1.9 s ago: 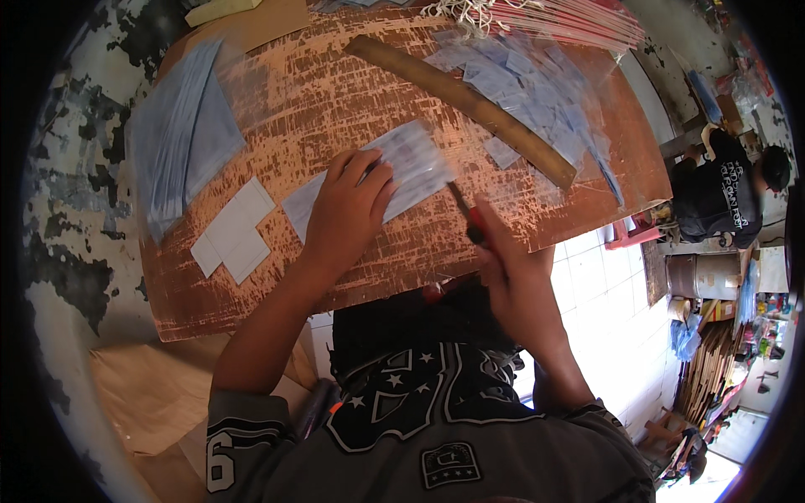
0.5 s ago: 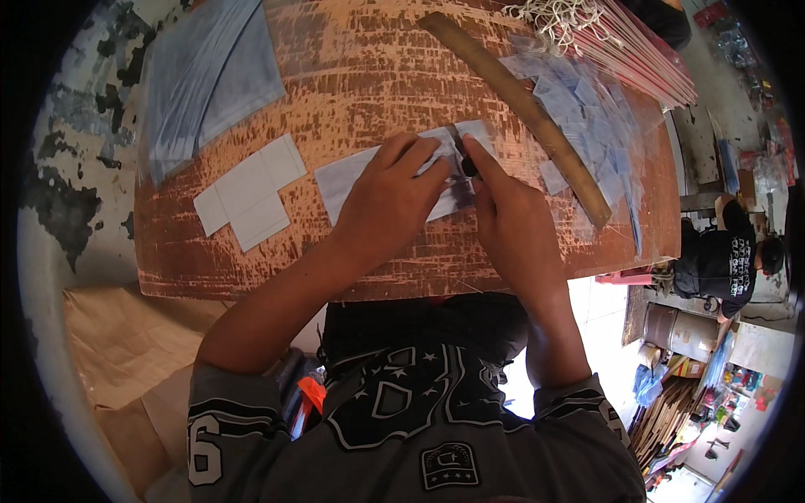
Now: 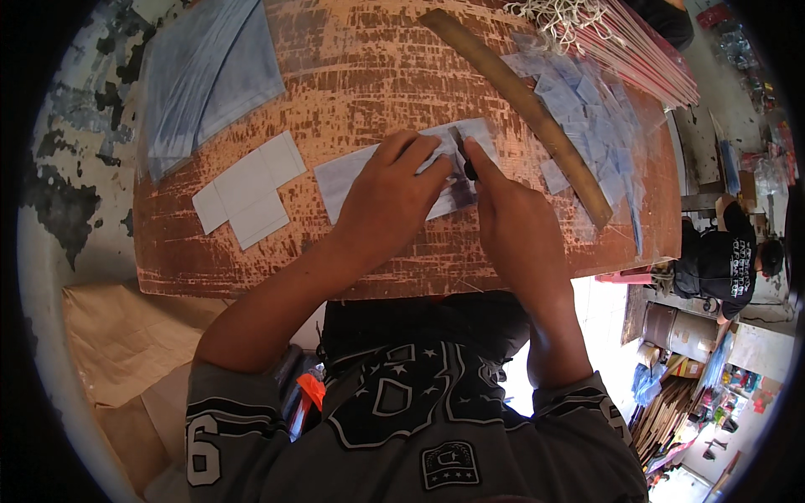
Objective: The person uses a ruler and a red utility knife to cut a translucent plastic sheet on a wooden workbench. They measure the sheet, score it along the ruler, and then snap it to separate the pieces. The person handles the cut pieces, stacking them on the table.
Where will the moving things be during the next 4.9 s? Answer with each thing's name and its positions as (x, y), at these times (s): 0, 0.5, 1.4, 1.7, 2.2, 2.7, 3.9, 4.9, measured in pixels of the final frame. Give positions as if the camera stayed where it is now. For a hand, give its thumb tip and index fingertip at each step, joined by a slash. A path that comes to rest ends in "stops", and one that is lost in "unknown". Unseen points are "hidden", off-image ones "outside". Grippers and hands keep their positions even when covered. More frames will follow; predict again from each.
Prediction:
red utility knife: (469, 167) (482, 202) (492, 242) (493, 250) (503, 258) (524, 184) (599, 144) (599, 144)
right hand: (486, 191)/(475, 148) (496, 237)/(485, 177) (507, 279)/(495, 215) (508, 286)/(496, 225) (517, 279)/(508, 230) (514, 199)/(524, 156) (509, 161)/(512, 123) (474, 146)/(464, 128)

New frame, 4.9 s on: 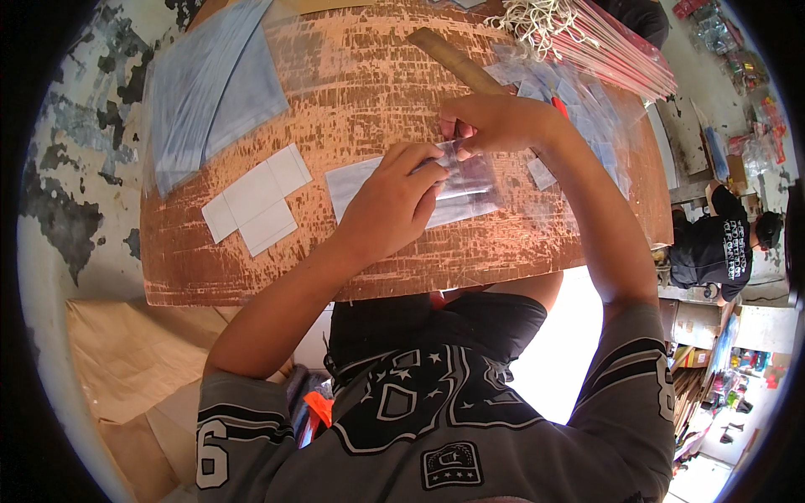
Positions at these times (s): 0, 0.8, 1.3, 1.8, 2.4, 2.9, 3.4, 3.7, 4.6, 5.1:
translucent rectangular plastic sheet: (418, 187) (425, 193) (433, 192) (453, 135) (432, 157) (427, 157) (430, 164) (416, 165) (414, 193) (405, 196)
left hand: (435, 190)/(443, 177) (439, 194)/(450, 183) (436, 186)/(450, 163) (356, 132)/(402, 171) (331, 145)/(354, 154) (336, 168)/(344, 148) (342, 176)/(353, 154) (335, 180)/(342, 159) (336, 193)/(344, 178) (337, 192)/(342, 179)
right hand: (463, 152)/(453, 137) (457, 158)/(462, 148) (465, 162)/(471, 157) (503, 128)/(509, 126) (506, 184)/(503, 175) (476, 223)/(485, 177) (441, 226)/(464, 132) (501, 180)/(553, 105) (497, 193)/(505, 154) (466, 213)/(464, 189)

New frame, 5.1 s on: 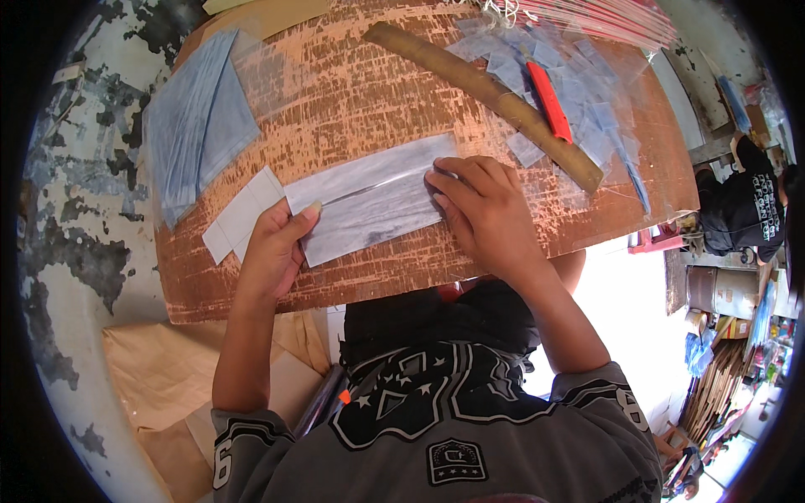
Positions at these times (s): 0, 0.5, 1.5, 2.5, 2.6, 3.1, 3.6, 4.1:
translucent rectangular plastic sheet: (381, 196) (379, 199) (386, 190) stops
left hand: (313, 204)/(323, 189) (305, 203)/(315, 185) (403, 208)/(407, 188) (415, 201)/(398, 146) (415, 204)/(399, 146) (414, 207)/(400, 149) (411, 206)/(401, 156) (410, 206)/(400, 162)
right hand: (446, 205)/(438, 180) (448, 208)/(435, 183) (459, 199)/(437, 181) (468, 248)/(458, 225) (468, 248)/(458, 225) (466, 246)/(457, 225) (467, 246)/(457, 225) (514, 203)/(513, 179)

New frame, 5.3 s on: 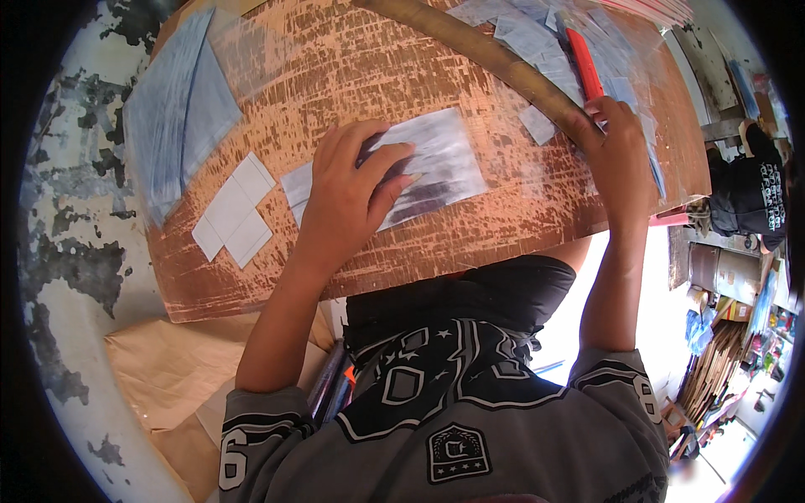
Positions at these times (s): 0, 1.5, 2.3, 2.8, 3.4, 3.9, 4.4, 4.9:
long brown ruler: (508, 67) (414, 191) stops
left hand: (404, 179)/(404, 148) (405, 168)/(378, 110) (397, 167)/(390, 116) (402, 170)/(394, 118) (406, 172)/(396, 118) (407, 173)/(395, 118) (406, 174)/(394, 120) (405, 175)/(391, 126)
right hand: (575, 113)/(593, 99) (450, 291)/(455, 283) (444, 297)/(446, 286) (444, 296)/(447, 288) (446, 295)/(449, 288) (450, 293)/(455, 287) stops

